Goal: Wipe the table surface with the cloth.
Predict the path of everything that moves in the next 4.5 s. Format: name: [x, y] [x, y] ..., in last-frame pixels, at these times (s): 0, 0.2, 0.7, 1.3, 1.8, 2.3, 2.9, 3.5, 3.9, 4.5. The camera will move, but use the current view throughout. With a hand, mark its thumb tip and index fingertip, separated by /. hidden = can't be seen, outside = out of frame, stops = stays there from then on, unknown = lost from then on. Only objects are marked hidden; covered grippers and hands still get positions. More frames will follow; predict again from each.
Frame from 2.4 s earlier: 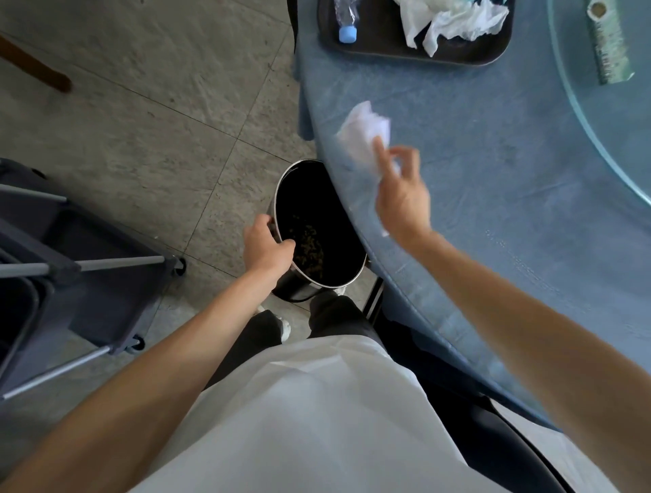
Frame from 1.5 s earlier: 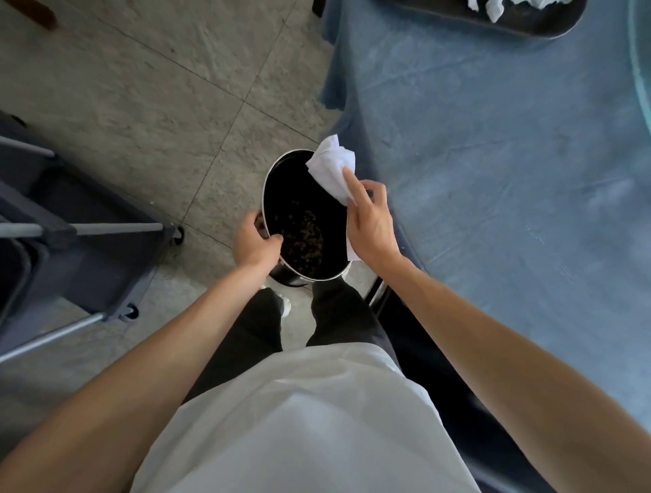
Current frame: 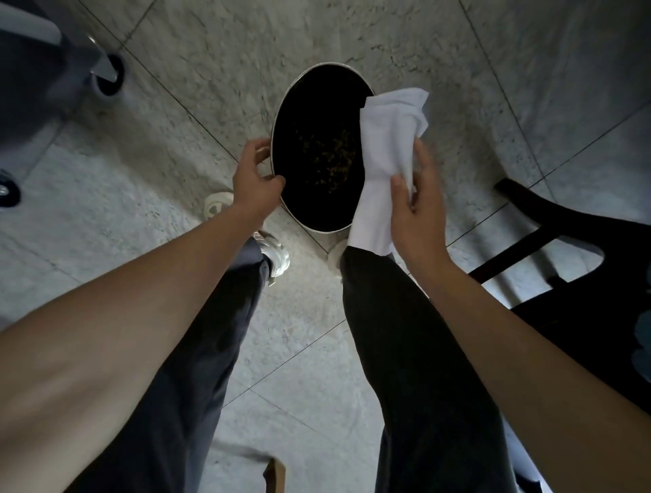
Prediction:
white cloth: [387, 168] [395, 169] [613, 146] hidden hidden hidden hidden hidden hidden hidden
left hand: [284, 184]/[276, 146] [287, 171]/[277, 145] unknown

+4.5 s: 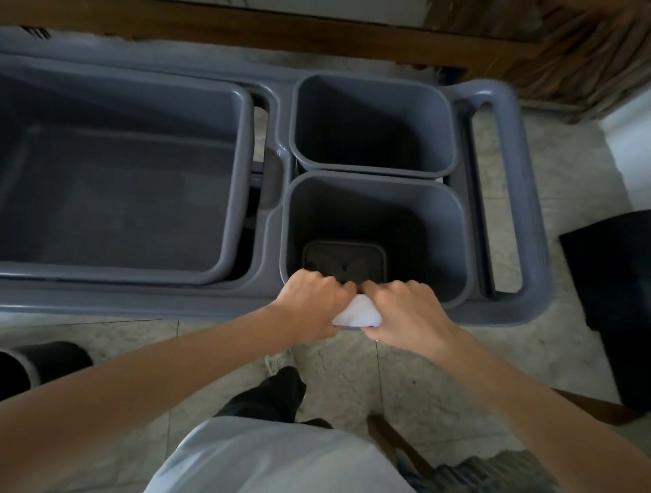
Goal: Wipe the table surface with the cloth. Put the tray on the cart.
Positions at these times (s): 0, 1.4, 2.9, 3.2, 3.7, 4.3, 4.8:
white cloth: [357, 312] [323, 344] stops

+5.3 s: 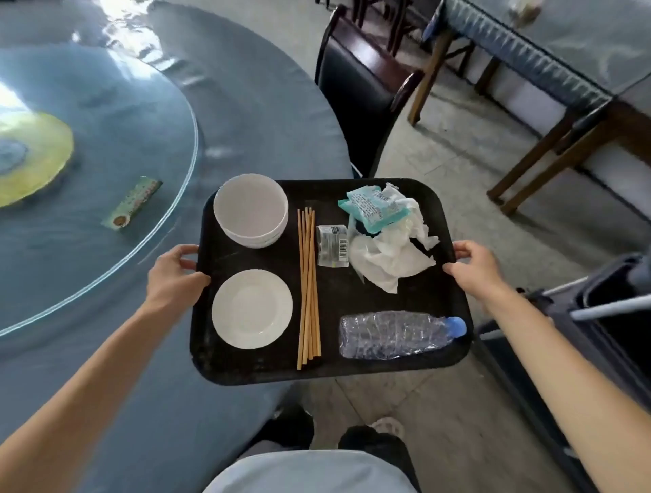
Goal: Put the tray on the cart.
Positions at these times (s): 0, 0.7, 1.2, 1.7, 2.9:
black tray with dishes and litter: [329, 280] [626, 330] outside outside outside
left hand: [206, 281]/[203, 250] [507, 244]/[523, 225] outside outside outside
right hand: [444, 266]/[448, 248] outside outside outside outside

